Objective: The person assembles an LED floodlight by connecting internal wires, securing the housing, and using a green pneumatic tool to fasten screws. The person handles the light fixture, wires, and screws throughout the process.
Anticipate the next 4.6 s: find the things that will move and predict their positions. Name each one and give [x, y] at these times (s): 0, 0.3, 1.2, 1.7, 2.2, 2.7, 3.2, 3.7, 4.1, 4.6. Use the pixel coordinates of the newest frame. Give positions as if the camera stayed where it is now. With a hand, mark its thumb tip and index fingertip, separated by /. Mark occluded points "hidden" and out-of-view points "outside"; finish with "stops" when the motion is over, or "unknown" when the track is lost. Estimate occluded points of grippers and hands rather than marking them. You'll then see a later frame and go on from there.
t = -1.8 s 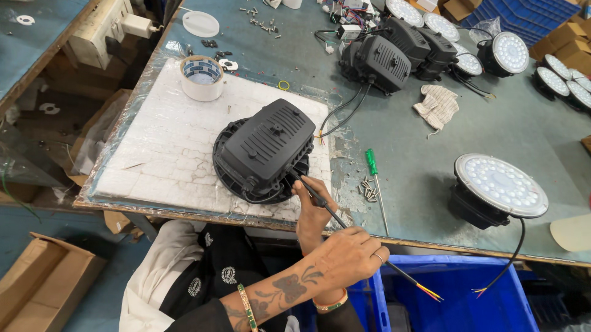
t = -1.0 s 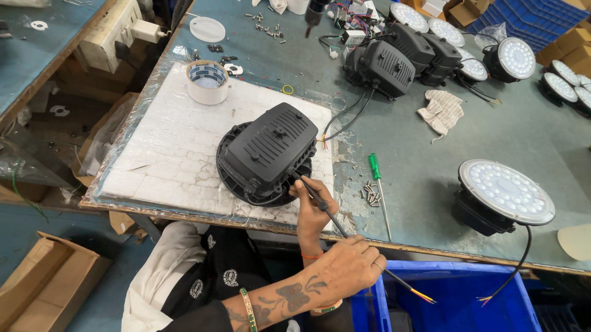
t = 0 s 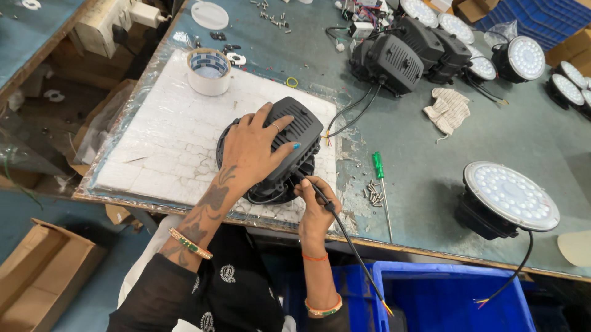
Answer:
black power cable: [347, 240] [347, 242] [362, 242] [353, 247] [351, 242] [352, 240] [346, 241] [348, 241] [353, 241] [345, 244]
left hand: [291, 148]/[288, 119] [291, 145]/[289, 118] [351, 241]/[353, 235] [351, 243]/[350, 240] [346, 246]/[353, 242] [347, 248]/[352, 243] [349, 248]/[348, 246] [349, 254]/[351, 250] [354, 254]/[353, 251] [344, 252]/[344, 249]
right hand: [306, 182]/[307, 177] [302, 181]/[304, 177] [298, 176]/[302, 172] [304, 181]/[309, 176] [296, 181]/[304, 173] [324, 207]/[339, 204] [301, 188]/[307, 173] [303, 183]/[310, 179] [301, 178]/[308, 173] [302, 191]/[305, 177]

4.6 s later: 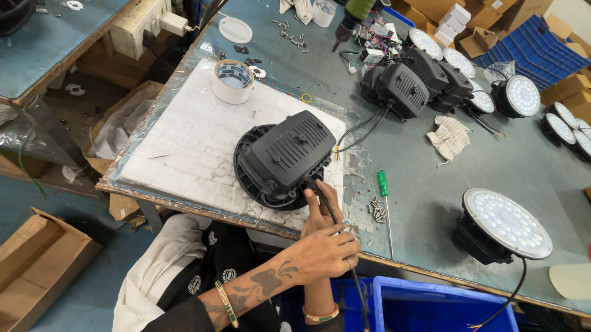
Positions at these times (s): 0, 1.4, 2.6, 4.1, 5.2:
black power cable: [349, 254] [352, 251] [352, 251] [319, 249] [305, 227]
left hand: [348, 261]/[348, 258] [351, 261]/[356, 258] [357, 262]/[359, 260] [306, 157]/[300, 126] [304, 157]/[298, 125]
right hand: [312, 199]/[316, 186] [314, 187]/[318, 184] [305, 191]/[315, 184] [311, 178]/[305, 191] [309, 179]/[310, 186]

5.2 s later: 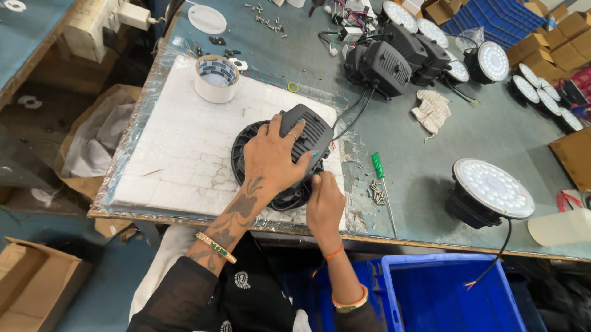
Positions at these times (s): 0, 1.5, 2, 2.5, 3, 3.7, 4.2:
black power cable: [325, 226] [328, 245] [257, 232] stops
left hand: [309, 154]/[299, 122] [308, 153]/[299, 123] [300, 206]/[249, 161] [244, 191]/[227, 137] [237, 188]/[241, 187] [195, 162]/[211, 155] [211, 109]/[246, 110]
right hand: [316, 175]/[315, 181] [327, 171]/[316, 185] [336, 141]/[319, 138] [324, 183]/[335, 162] [268, 183]/[264, 141] [324, 138]/[319, 115] [349, 118]/[319, 108]

